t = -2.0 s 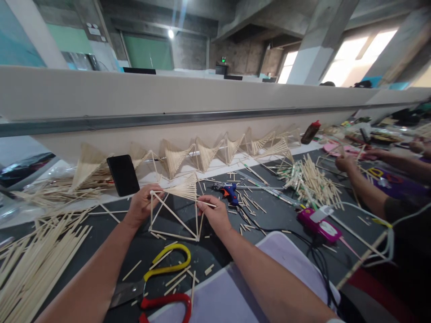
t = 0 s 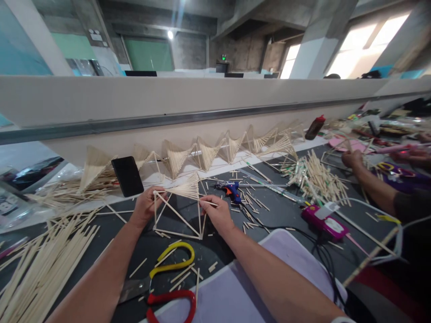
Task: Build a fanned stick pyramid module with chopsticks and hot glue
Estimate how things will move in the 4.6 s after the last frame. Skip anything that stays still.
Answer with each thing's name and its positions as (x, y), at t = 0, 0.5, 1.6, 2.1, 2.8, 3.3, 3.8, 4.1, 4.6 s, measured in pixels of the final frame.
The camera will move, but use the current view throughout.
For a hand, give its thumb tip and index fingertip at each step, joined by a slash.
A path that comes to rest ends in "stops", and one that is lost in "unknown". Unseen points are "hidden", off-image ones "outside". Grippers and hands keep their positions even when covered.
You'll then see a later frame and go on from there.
scissors with red and yellow handles: (154, 284) (154, 284) (154, 284) (151, 289) (224, 213) (216, 219) (209, 219) stops
wooden chopstick: (187, 196) (201, 197) (129, 200) (41, 190) (141, 177) (167, 185) (188, 198) (189, 200) (191, 203)
left hand: (166, 196)/(165, 192) (146, 182)/(145, 175) (138, 201)/(136, 199) (68, 200)/(48, 199) (141, 189)/(141, 195) (166, 192)/(165, 200) (186, 203)/(185, 201) (188, 205)/(186, 204) (189, 210)/(187, 211)
right hand: (201, 202)/(200, 201) (209, 199)/(207, 199) (206, 214)/(201, 207) (167, 285)/(158, 272) (226, 216)/(215, 205) (204, 225)/(207, 204) (204, 231)/(203, 206) (203, 233)/(200, 209) (215, 231)/(200, 208)

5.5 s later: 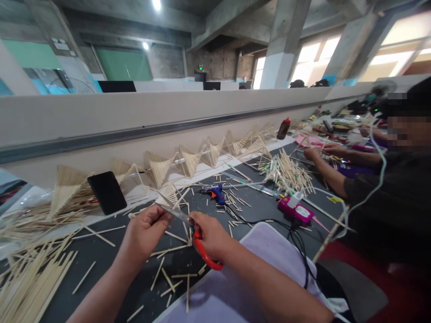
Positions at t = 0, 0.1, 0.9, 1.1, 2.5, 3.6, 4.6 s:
left hand: (174, 217)/(172, 219) (173, 217)/(172, 219) (171, 220)/(171, 220) (171, 221)/(172, 220) (174, 219)/(176, 221) (174, 219)/(169, 227) (174, 222)/(169, 227)

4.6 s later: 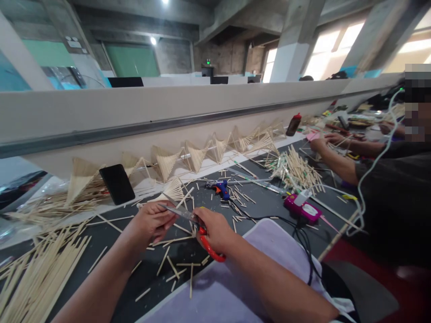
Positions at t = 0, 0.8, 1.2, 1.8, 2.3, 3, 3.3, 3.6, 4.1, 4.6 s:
scissors with red and yellow handles: (199, 224) (201, 225) (200, 221) (179, 273) stops
blue hot glue gun: (220, 188) (220, 188) (220, 188) (220, 188) (220, 188) (220, 188) (220, 188) (220, 188) (217, 186) (214, 175)
wooden chopstick: (176, 207) (176, 208) (165, 198) (151, 215) (159, 218) (170, 222) (175, 224) (189, 216) (162, 201) (166, 206)
left hand: (179, 213)/(174, 218) (178, 210)/(179, 217) (161, 203)/(161, 208) (155, 222)/(154, 229) (177, 240)/(177, 247) (173, 221)/(176, 224) (165, 213)/(168, 213) (189, 211)/(191, 212) (167, 205)/(171, 204) (172, 208)/(174, 209)
right hand: (202, 232)/(193, 221) (203, 234)/(193, 223) (204, 230)/(194, 217) (191, 283)/(176, 261) (188, 240)/(183, 237) (185, 253)/(179, 248) (182, 248)/(168, 244) (190, 227)/(184, 241) (224, 189)/(225, 186) (216, 181)/(214, 182)

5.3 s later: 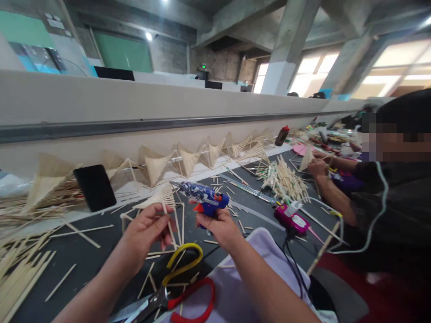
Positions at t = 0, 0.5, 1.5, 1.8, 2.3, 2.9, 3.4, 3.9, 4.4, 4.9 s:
blue hot glue gun: (205, 196) (211, 208) (212, 209) (211, 210) (212, 209) (211, 210) (213, 217) (204, 232) stops
wooden chopstick: (169, 224) (175, 221) (176, 222) (176, 222) (177, 223) (176, 226) (162, 222) (143, 206) stops
left hand: (174, 216)/(173, 211) (179, 221)/(181, 218) (179, 224)/(182, 220) (180, 223)/(183, 220) (181, 224)/(184, 222) (179, 224)/(182, 227) (164, 213)/(168, 214) (145, 205)/(150, 207) (148, 204)/(149, 205) (149, 204)/(150, 205)
right hand: (198, 217)/(197, 209) (202, 221)/(198, 221) (202, 221)/(206, 224) (202, 223)/(206, 226) (203, 221)/(206, 223) (203, 221)/(204, 225) (204, 231)/(203, 231) (196, 248)/(197, 240) (192, 250)/(201, 243) (191, 249)/(199, 242)

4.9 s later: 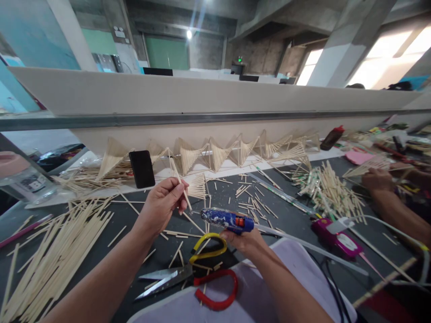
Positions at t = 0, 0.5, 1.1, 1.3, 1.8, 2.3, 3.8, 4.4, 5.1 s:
blue hot glue gun: (229, 221) (232, 218) (246, 194) (240, 192) (237, 194) (241, 194) stops
wooden chopstick: (181, 184) (179, 185) (179, 186) (179, 187) (176, 184) (194, 199) (200, 192) (198, 204) (203, 191)
left hand: (187, 186)/(187, 188) (184, 185)/(185, 186) (182, 185)/(184, 186) (183, 187)/(185, 189) (182, 186)/(183, 186) (198, 196)/(194, 203) (163, 195)/(162, 189) (189, 205)/(200, 204) (190, 193)/(190, 198)
right hand: (219, 235)/(226, 231) (222, 233)/(227, 231) (240, 198)/(237, 202) (233, 196)/(234, 197) (240, 192)/(238, 194) (198, 207)/(196, 206) (205, 201)/(203, 204) (202, 211)/(201, 213) (215, 199)/(212, 200)

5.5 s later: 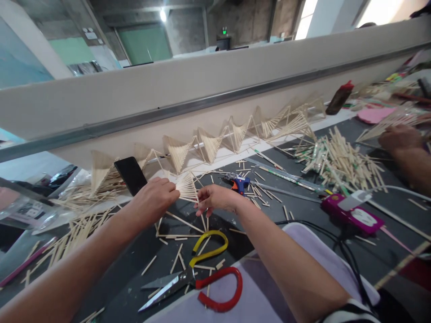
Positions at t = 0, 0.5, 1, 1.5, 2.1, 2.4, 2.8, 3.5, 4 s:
wooden chopstick: (187, 199) (187, 198) (186, 198) (186, 198) (188, 198) (180, 196) (178, 197) (167, 208) (169, 204)
fanned stick pyramid module: (185, 205) (185, 205) (185, 205) (185, 205) (185, 205) (185, 205) (185, 205) (166, 214) (171, 212)
left hand: (171, 197)/(172, 201) (171, 198)/(173, 202) (173, 198)/(174, 202) (173, 198)/(174, 202) (174, 198)/(176, 200) (164, 188)/(166, 191) (153, 191)/(152, 194) (140, 206)/(148, 211) (142, 205)/(144, 202)
right hand: (198, 209)/(198, 205) (197, 208)/(198, 206) (198, 205)/(197, 206) (196, 203)/(198, 206) (195, 203)/(197, 206) (195, 203)/(197, 206) (195, 204)/(198, 208) (190, 210)/(195, 219) (192, 206)/(195, 214)

